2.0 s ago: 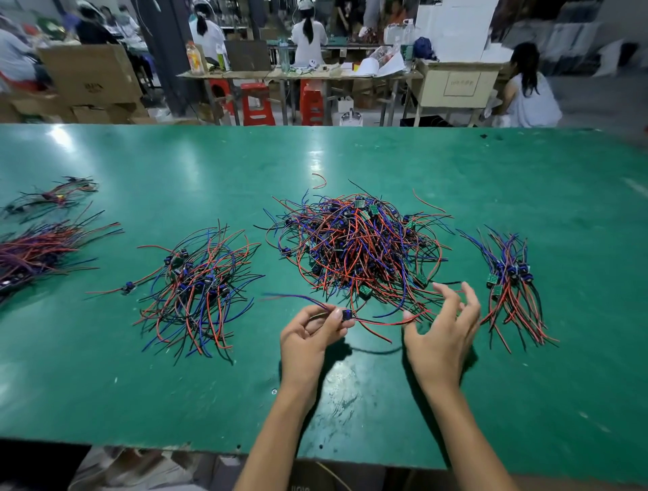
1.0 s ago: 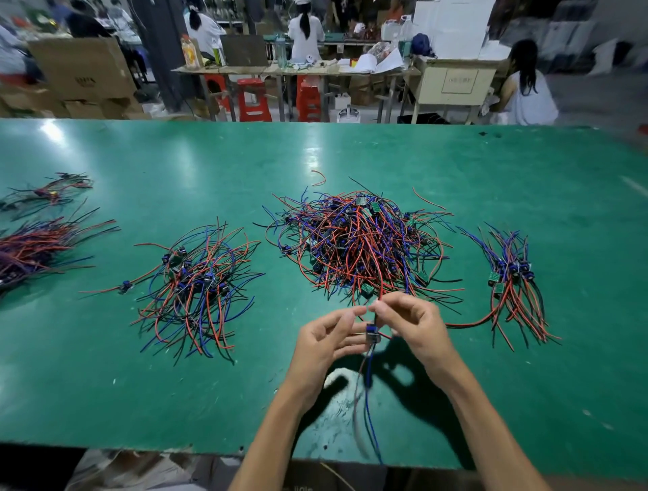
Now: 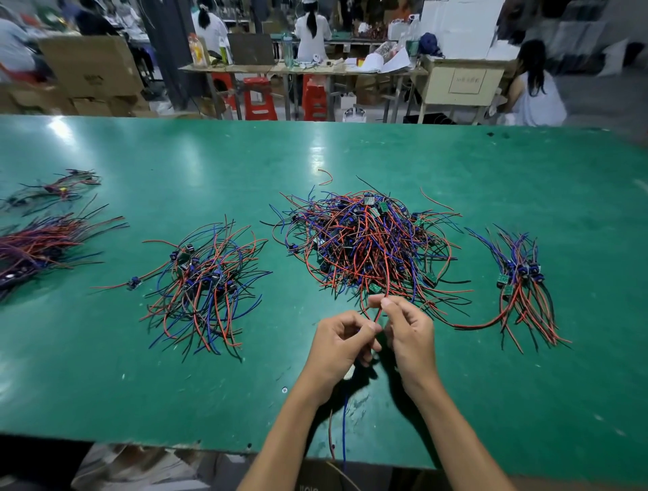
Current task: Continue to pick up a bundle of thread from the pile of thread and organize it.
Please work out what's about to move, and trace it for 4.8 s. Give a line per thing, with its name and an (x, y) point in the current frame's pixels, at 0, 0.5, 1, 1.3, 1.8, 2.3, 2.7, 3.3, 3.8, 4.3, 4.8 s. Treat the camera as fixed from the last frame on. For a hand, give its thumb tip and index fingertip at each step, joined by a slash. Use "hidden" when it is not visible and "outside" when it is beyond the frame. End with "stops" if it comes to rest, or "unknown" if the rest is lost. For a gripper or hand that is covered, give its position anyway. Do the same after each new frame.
small circuit board with red and blue wires: (369, 344) (368, 353) (329, 320) (336, 313) (400, 304) (367, 337) (370, 344) (374, 353) (366, 340) (397, 314) (399, 312)
left hand: (374, 325)/(376, 335) (378, 334)/(383, 341) (331, 302)/(332, 294) (344, 308)/(337, 303) (323, 302)/(335, 293) (366, 315)/(376, 313) (368, 323)/(381, 332) (371, 336)/(380, 344) (367, 322)/(381, 332) (369, 328)/(379, 321) (352, 333)/(364, 323)
right hand: (385, 301)/(371, 302) (406, 274)/(398, 267) (332, 344)/(334, 317) (355, 317)/(354, 313) (413, 294)/(405, 296) (371, 315)/(375, 326) (370, 315)/(364, 308) (378, 287)/(362, 287) (365, 306)/(359, 313) (413, 295)/(409, 299) (422, 305)/(419, 299)

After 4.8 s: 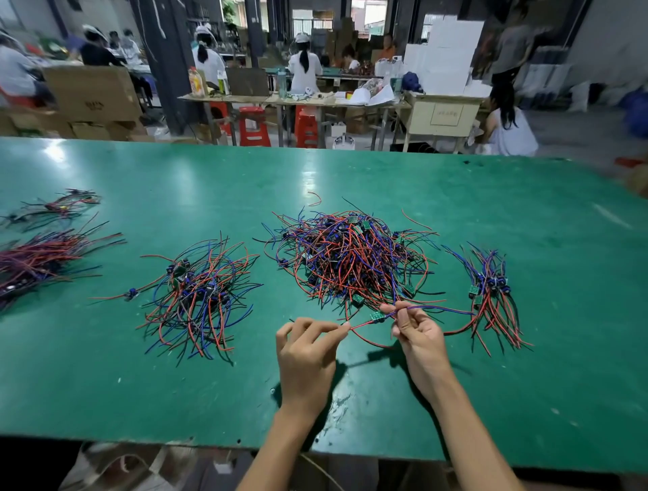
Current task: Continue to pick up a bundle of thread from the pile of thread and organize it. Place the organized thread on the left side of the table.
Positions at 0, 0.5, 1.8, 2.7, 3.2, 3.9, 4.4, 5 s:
small circuit board with red and blue wires: (378, 317) (472, 292) hidden hidden hidden hidden hidden hidden
small circuit board with red and blue wires: hidden hidden (309, 286) (217, 297) stops
small circuit board with red and blue wires: hidden hidden hidden (357, 299) (357, 298) (295, 295) (247, 299) (247, 299)
small circuit board with red and blue wires: hidden hidden hidden hidden hidden hidden (379, 329) (364, 327)
left hand: (336, 338)/(346, 326) (310, 316)/(313, 313) (302, 277)/(310, 279) (326, 316)/(333, 306) (245, 300)/(248, 288) (307, 301)/(303, 293) (297, 306)/(298, 293) (349, 326)/(354, 323)
right hand: (399, 310)/(396, 306) (478, 251)/(468, 251) (369, 308)/(372, 297) (380, 323)/(383, 316) (351, 301)/(361, 291) (377, 327)/(380, 307) (369, 331)/(365, 324) (371, 332)/(374, 335)

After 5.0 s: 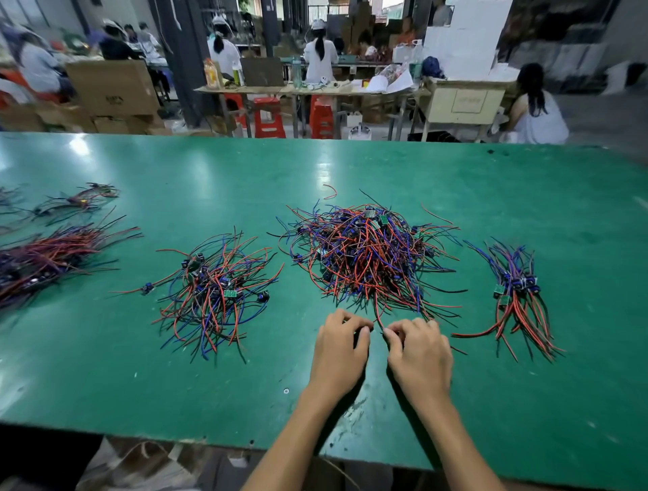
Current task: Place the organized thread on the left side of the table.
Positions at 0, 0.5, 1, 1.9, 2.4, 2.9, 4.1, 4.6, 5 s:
small circuit board with red and blue wires: (381, 327) (363, 330) (372, 352) (373, 348) (375, 353) (372, 357) (337, 308) (395, 305) (354, 342)
left hand: (366, 326)/(371, 323) (359, 323)/(360, 334) (392, 356)/(389, 365) (372, 330)/(379, 333) (376, 335)/(381, 337) (372, 341)/(374, 351) (329, 304)/(329, 304) (332, 302)/(346, 307) (366, 322)/(377, 325)
right hand: (388, 333)/(391, 336) (382, 323)/(377, 333) (387, 303)/(376, 311) (371, 314)/(362, 318) (382, 321)/(365, 329) (372, 319)/(358, 322) (347, 324)/(350, 319) (394, 295)/(399, 300) (365, 322)/(369, 330)

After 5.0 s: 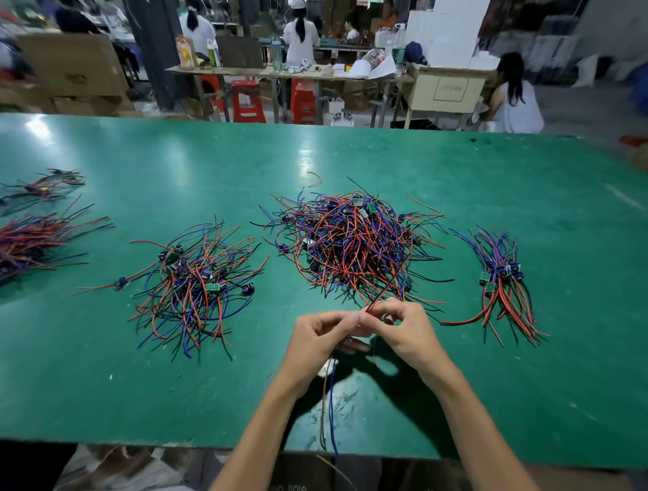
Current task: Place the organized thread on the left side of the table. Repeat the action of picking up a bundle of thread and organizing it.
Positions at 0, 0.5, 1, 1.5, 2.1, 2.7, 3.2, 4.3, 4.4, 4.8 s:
small circuit board with red and blue wires: (344, 334) (337, 338) (346, 342) (351, 354) (352, 351) (380, 311) (377, 315) (493, 276) hidden hidden
left hand: (357, 314)/(368, 316) (353, 321)/(360, 320) (351, 321)/(360, 325) (359, 333)/(365, 337) (363, 328)/(370, 339) (351, 323)/(355, 320) (343, 320)/(343, 317) (317, 315)/(323, 314) (317, 315)/(323, 314) (303, 305)/(311, 299)
right hand: (356, 313)/(360, 321) (350, 304)/(345, 312) (353, 312)/(337, 314) (374, 288)/(357, 290) (369, 309)/(357, 313) (413, 295)/(409, 286) (411, 300)/(413, 289) (513, 255)/(500, 252) (488, 248)/(482, 244) (415, 248)/(417, 249)

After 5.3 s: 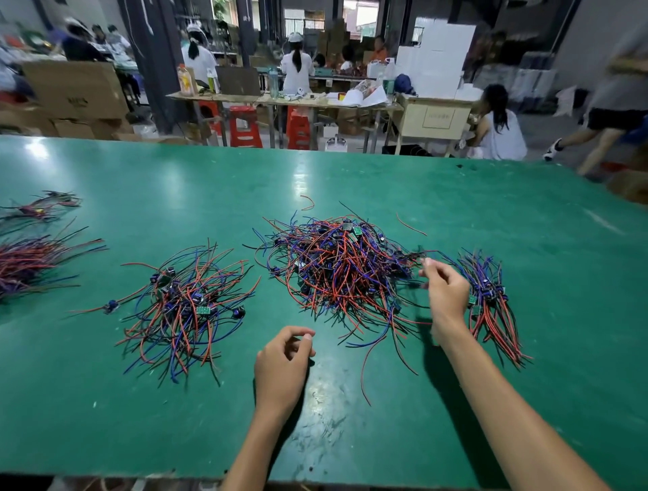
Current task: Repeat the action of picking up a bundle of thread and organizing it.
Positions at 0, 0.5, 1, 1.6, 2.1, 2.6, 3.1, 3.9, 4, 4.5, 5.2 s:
small circuit board with red and blue wires: (415, 263) (414, 235) (380, 261) (375, 259) (344, 262) (176, 281) hidden hidden hidden hidden hidden
small circuit board with red and blue wires: hidden hidden hidden hidden hidden (305, 310) (324, 328) (258, 266) (216, 253) hidden hidden
small circuit board with red and blue wires: hidden hidden hidden hidden hidden hidden hidden hidden hidden (399, 335) (354, 345)
left hand: (307, 338)/(314, 338) (313, 332)/(322, 332) (365, 267)/(363, 260) (324, 284)/(285, 254) (353, 268)/(358, 272) (206, 273)/(179, 280) (291, 319)/(292, 295) (252, 265)/(262, 267) (211, 253)/(218, 252) (271, 298)/(271, 284) (360, 322)/(370, 331)
right hand: (427, 261)/(421, 263) (440, 224)/(432, 226) (400, 248)/(392, 249) (420, 253)/(411, 255) (413, 266)/(388, 254) (299, 356)/(310, 340) (375, 322)/(372, 318) (365, 343)/(364, 335) (364, 346)/(363, 342) (386, 339)/(399, 332) (361, 352)/(366, 334)

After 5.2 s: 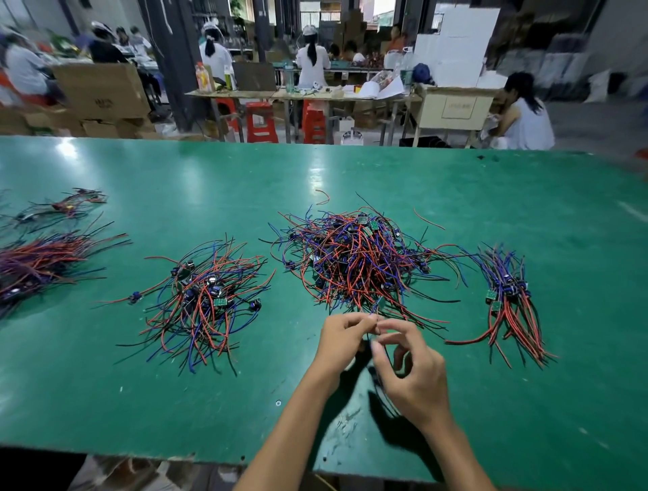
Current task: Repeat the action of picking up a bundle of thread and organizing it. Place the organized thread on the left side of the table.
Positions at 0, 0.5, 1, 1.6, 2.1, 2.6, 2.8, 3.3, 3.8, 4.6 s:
small circuit board with red and blue wires: (370, 339) (360, 362) (255, 240) hidden hidden hidden hidden hidden hidden hidden
short dark wire scrap: hidden hidden (338, 391) (343, 372) (352, 352) hidden hidden hidden hidden hidden
small circuit board with red and blue wires: hidden hidden (290, 264) (290, 264) (290, 264) (290, 264) (290, 264) (298, 266) (314, 262) hidden
left hand: (376, 316)/(386, 326) (370, 331)/(381, 347) (239, 259)/(255, 263) (292, 312)/(289, 298) (344, 352)/(355, 341) (218, 289)/(223, 283) (270, 272)/(277, 249) (306, 268)/(301, 257) (300, 261)/(305, 252) (247, 290)/(222, 274)
right hand: (377, 346)/(381, 329) (390, 322)/(377, 318) (332, 409)/(348, 386) (347, 370)/(362, 369) (363, 341)/(366, 354) (361, 340)/(358, 336) (356, 343)/(353, 345) (359, 333)/(355, 342) (357, 338)/(351, 343) (361, 344)/(352, 348)

